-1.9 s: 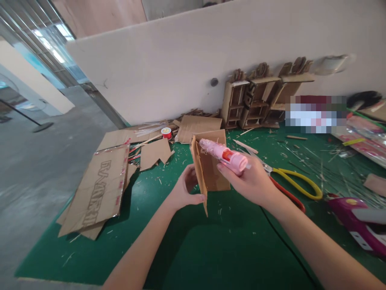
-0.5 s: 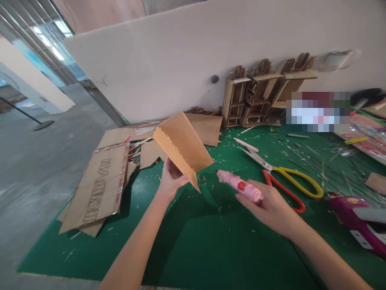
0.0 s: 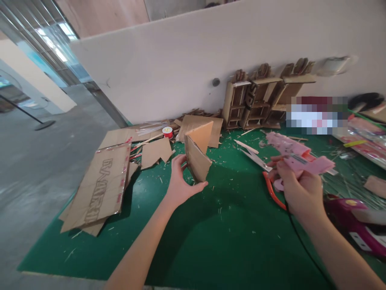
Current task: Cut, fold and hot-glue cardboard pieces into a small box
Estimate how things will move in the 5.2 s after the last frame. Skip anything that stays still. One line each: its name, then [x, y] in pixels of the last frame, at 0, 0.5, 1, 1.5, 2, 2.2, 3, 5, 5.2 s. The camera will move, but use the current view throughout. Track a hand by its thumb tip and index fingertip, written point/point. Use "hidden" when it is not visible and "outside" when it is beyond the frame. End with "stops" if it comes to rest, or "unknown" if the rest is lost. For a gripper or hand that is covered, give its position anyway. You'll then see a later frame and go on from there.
pink hot glue gun: [299, 155] [267, 151] [246, 147] [250, 141] [246, 141] [248, 142] [241, 141] hidden [234, 187]
L-shaped glued cardboard piece: [198, 153] [203, 153] [209, 158] [217, 157] [214, 157] [216, 157] [211, 155] stops
left hand: [206, 184]/[189, 156] [217, 176]/[192, 159] [218, 180]/[197, 162] [212, 178]/[204, 162] [214, 173]/[202, 151] [211, 169]/[199, 148] [210, 161]/[193, 138] [183, 160]/[177, 132] [186, 146]/[195, 123]
right hand: [277, 160]/[270, 161] [245, 159]/[238, 155] [226, 158]/[227, 154] [227, 153]/[229, 149] [225, 153]/[227, 148] [225, 154]/[228, 149] [220, 153]/[222, 150] unknown

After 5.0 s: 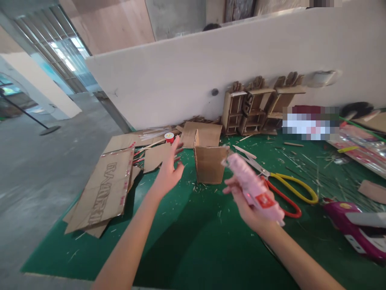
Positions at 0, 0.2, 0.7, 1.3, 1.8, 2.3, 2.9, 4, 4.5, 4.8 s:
pink hot glue gun: hidden [231, 188] [222, 183] [219, 182] [217, 187] [216, 190] [216, 192] [214, 196] [214, 199] [212, 199]
left hand: [184, 164]/[179, 138] [187, 151]/[195, 129] [189, 151]/[203, 135] [189, 152]/[202, 135] [188, 152]/[202, 136] [188, 153]/[201, 137] [186, 153]/[199, 137] stops

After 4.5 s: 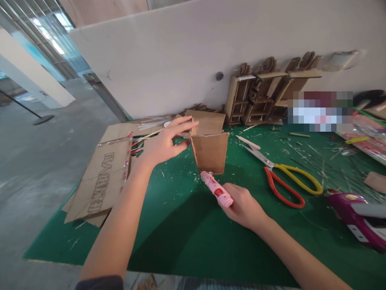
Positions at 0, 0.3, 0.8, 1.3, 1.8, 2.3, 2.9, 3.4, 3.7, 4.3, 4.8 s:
pink hot glue gun: [217, 189] [215, 189] [212, 189] [212, 190] [214, 188] [232, 157] [251, 126] [239, 133] [241, 137] stops
left hand: [187, 141]/[200, 124] [188, 142]/[200, 124] [188, 142]/[200, 124] [187, 142]/[199, 124] [188, 142]/[201, 124] [187, 149]/[195, 119] [215, 151]/[204, 123] [214, 150]/[199, 121] [215, 152]/[193, 123] [208, 174]/[202, 162] [204, 175]/[203, 168]

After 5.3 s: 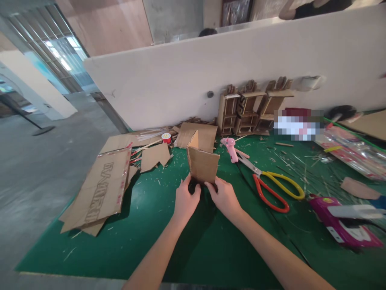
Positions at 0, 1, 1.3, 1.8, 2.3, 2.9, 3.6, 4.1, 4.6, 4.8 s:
L-shaped glued cardboard piece: [202, 161] [203, 161] [204, 161] [204, 160] [203, 160] [202, 159] [202, 158] [196, 156] [196, 152] [196, 152]
left hand: [198, 184]/[197, 175] [196, 184]/[195, 176] [195, 180]/[190, 169] [198, 176]/[190, 158] [199, 176]/[192, 159] [198, 173]/[190, 155] [200, 170]/[191, 152] [200, 164]/[187, 147] [209, 164]/[190, 146] [210, 163]/[192, 146]
right hand: [207, 182]/[208, 187] [207, 183]/[208, 186] [208, 183]/[209, 187] [205, 174]/[203, 168] [204, 166]/[203, 169] [203, 166]/[201, 166] [202, 165]/[199, 163] [199, 167]/[194, 158] [200, 173]/[191, 168] [201, 175]/[191, 167]

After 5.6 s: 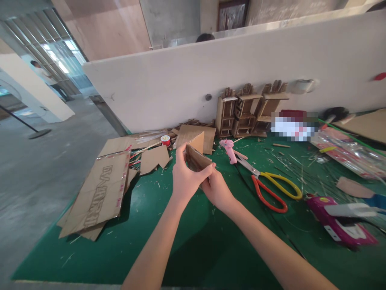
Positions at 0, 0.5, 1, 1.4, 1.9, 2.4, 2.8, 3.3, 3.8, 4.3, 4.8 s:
L-shaped glued cardboard piece: [197, 154] [193, 154] [197, 155] [192, 153] [168, 144] [167, 144] [166, 145] [158, 145] [141, 140] [151, 144] [158, 148]
flat rectangular cardboard sheet: [196, 135] [196, 135] [196, 135] [196, 135] [196, 135] [196, 135] [194, 138] [191, 142] [193, 160] [192, 183] [198, 187]
left hand: [212, 165]/[189, 144] [206, 161]/[175, 139] [206, 174]/[188, 151] [200, 172]/[185, 154] [173, 162]/[163, 147] [170, 162]/[161, 145] [173, 168]/[159, 145] [165, 169]/[156, 151] [155, 162]/[142, 148] [160, 167]/[152, 152] [164, 173]/[158, 155]
right hand: [202, 175]/[192, 163] [198, 182]/[195, 171] [202, 186]/[199, 185] [200, 189]/[196, 180] [198, 192]/[193, 182] [201, 175]/[201, 165] [201, 152]/[201, 148] [196, 157]/[194, 153] [198, 197]/[197, 179] [200, 205]/[194, 195] [202, 205]/[202, 185]

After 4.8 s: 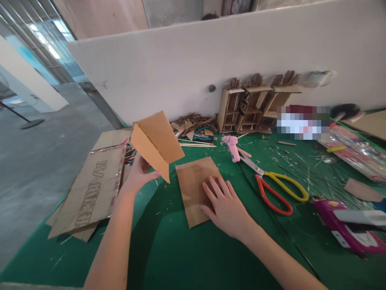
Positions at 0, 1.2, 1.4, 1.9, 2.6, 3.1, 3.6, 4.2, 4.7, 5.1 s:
L-shaped glued cardboard piece: [156, 144] [174, 139] stops
flat rectangular cardboard sheet: [201, 191] [218, 207] [218, 207] [219, 218] [220, 228] [211, 234] [211, 235] hidden hidden [200, 221]
left hand: [162, 172]/[156, 152] [179, 162]/[170, 142] [178, 162]/[170, 142] [166, 160]/[143, 143] [192, 182]/[193, 183] [190, 179]/[190, 188] [193, 185]/[190, 198] [197, 186]/[189, 201] [192, 186]/[183, 203] [165, 176]/[159, 194]
right hand: [203, 206]/[203, 185] [195, 183]/[191, 172] [188, 181]/[182, 176] [193, 172]/[190, 176] [191, 181]/[189, 183] [190, 190]/[188, 194] [197, 204]/[194, 208] [201, 193]/[200, 200] [200, 209]/[201, 212] [194, 234]/[205, 237]

